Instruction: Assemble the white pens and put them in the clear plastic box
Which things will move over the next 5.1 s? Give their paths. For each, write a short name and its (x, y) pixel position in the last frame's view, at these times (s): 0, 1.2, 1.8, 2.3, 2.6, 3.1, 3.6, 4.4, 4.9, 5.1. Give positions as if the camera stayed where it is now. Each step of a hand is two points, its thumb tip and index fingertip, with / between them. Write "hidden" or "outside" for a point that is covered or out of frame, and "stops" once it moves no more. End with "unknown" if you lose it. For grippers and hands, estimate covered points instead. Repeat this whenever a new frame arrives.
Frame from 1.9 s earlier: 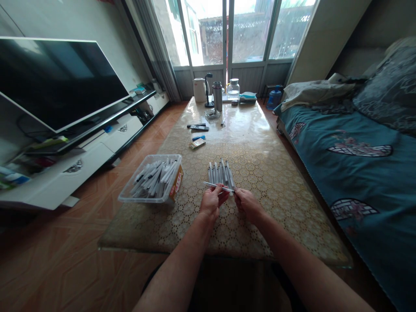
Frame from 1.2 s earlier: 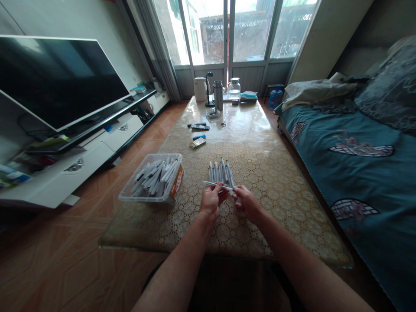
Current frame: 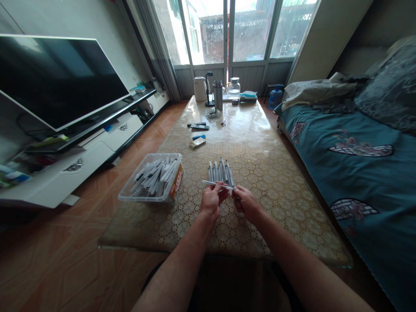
white pen: (218, 185) (194, 184) (217, 188) (228, 195) (228, 199) (219, 200) (201, 188) (154, 167) hidden hidden
white pen: (231, 176) (231, 176) (231, 176) (231, 176) (231, 176) (231, 176) (236, 180) (243, 182) (233, 186) (229, 194)
left hand: (221, 183)/(220, 184) (195, 181)/(196, 179) (221, 180)/(221, 181) (232, 191)/(235, 191) (228, 190)/(230, 189) (218, 188)/(221, 188) (211, 187)/(207, 185) (156, 169)/(156, 159) (222, 183)/(220, 175) (227, 183)/(230, 184)
right hand: (232, 188)/(235, 195) (235, 193)/(236, 199) (225, 193)/(227, 196) (232, 191)/(229, 189) (238, 180)/(233, 181) (235, 188)/(230, 182) (241, 192)/(240, 186) (249, 192)/(249, 193) (237, 194)/(235, 195) (230, 198)/(231, 204)

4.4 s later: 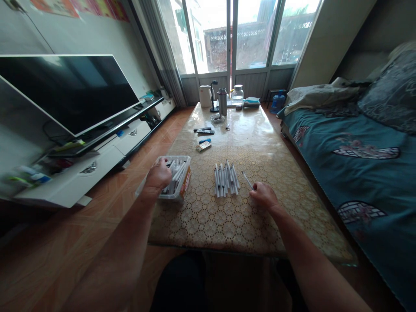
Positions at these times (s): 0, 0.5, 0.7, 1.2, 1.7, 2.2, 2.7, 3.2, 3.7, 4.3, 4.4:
white pen: (248, 181) (239, 183) (236, 190) (239, 191) (231, 188) (231, 190) (229, 192) (236, 197) (231, 184) stops
left hand: (167, 169)/(168, 161) (228, 182)/(226, 175) (233, 182)/(235, 183) (236, 181)/(239, 186) (230, 181)/(232, 187) (230, 181)/(230, 187) (224, 178)/(225, 184) (241, 191)/(243, 193) (233, 182)/(233, 184) (229, 182)/(230, 186) (229, 183)/(229, 186)
right hand: (253, 192)/(253, 193) (243, 193)/(240, 193) (236, 196)/(237, 202) (235, 191)/(239, 195) (228, 188)/(231, 196) (227, 192)/(231, 197) (232, 202)/(229, 203) (244, 183)/(246, 189) (242, 185)/(244, 190) stops

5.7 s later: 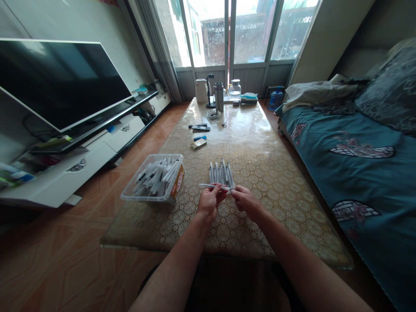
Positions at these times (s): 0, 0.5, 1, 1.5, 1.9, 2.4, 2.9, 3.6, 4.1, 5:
white pen: (216, 187) (215, 187) (216, 187) (211, 183) (201, 182) (216, 186) (226, 197) (215, 196) (155, 174) (152, 172)
white pen: (231, 175) (231, 175) (231, 175) (231, 175) (231, 175) (231, 175) (231, 175) (231, 175) (237, 181) (237, 174)
left hand: (222, 184)/(219, 186) (221, 183)/(218, 185) (222, 184)/(219, 185) (215, 179)/(214, 181) (202, 180)/(202, 177) (222, 182)/(221, 184) (227, 190)/(230, 188) (218, 187)/(219, 190) (167, 175)/(165, 168) (159, 170)/(153, 166)
right hand: (230, 190)/(234, 194) (230, 189)/(232, 190) (232, 185)/(231, 192) (235, 190)/(232, 188) (229, 202)/(233, 207) (226, 195)/(229, 200) (229, 190)/(225, 190) (237, 192)/(230, 184) (245, 193)/(243, 189) (243, 191)/(242, 188)

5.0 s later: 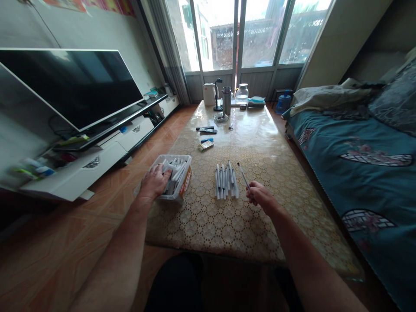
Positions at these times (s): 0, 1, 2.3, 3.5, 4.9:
white pen: (244, 177) (232, 195) (228, 197) (230, 192) (221, 187)
left hand: (168, 169)/(163, 165) (231, 185)/(235, 191) (229, 186)/(229, 192) (230, 180)/(232, 186) (221, 184)/(224, 187)
right hand: (249, 193)/(248, 190) (232, 197)/(232, 196) (226, 195)/(232, 203) unknown

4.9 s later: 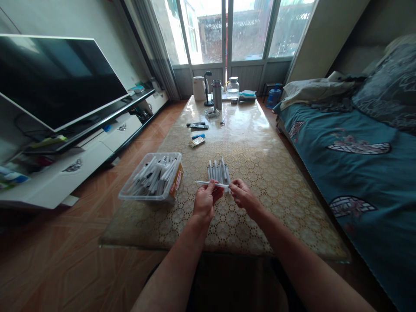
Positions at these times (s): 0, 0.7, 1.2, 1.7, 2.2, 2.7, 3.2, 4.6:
white pen: (213, 184) (214, 185) (213, 185) (214, 185) (206, 187) (190, 185) (212, 187) (156, 171)
white pen: (226, 172) (226, 172) (226, 172) (226, 172) (226, 172) (226, 172) (226, 172) (230, 180)
left hand: (214, 181)/(216, 183) (214, 183)/(217, 184) (214, 182)/(216, 184) (216, 182)/(217, 184) (204, 180)/(207, 186) (192, 181)/(194, 181) (217, 185)/(218, 186) (163, 172)/(164, 171)
right hand: (229, 184)/(230, 189) (229, 186)/(232, 191) (228, 186)/(231, 188) (229, 184)/(230, 188) (232, 191)/(231, 188) (236, 192)/(242, 195) (228, 192)/(227, 194) (237, 192)/(234, 185)

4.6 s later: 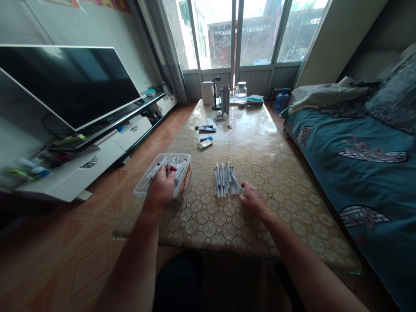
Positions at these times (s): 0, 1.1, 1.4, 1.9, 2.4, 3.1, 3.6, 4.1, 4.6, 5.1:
white pen: (237, 182) (244, 181) (243, 180) (238, 190) (237, 190) (234, 190) (233, 188) (225, 181) (222, 182) (222, 182)
left hand: (174, 171)/(175, 171) (180, 166)/(165, 160) (207, 174)/(202, 164) (237, 181)/(243, 187) (233, 179)/(239, 185) (230, 176)/(235, 183) (235, 182)/(235, 181) (228, 186)/(231, 180) (223, 179)/(224, 182) (223, 180)/(224, 182)
right hand: (243, 195)/(240, 188) (252, 197)/(247, 194) (248, 194)/(242, 190) (236, 193)/(236, 192) (234, 187)/(230, 192) (229, 187)/(227, 189) (246, 187)/(243, 183) (241, 181)/(246, 190) (235, 189)/(239, 186) (234, 186)/(237, 188)

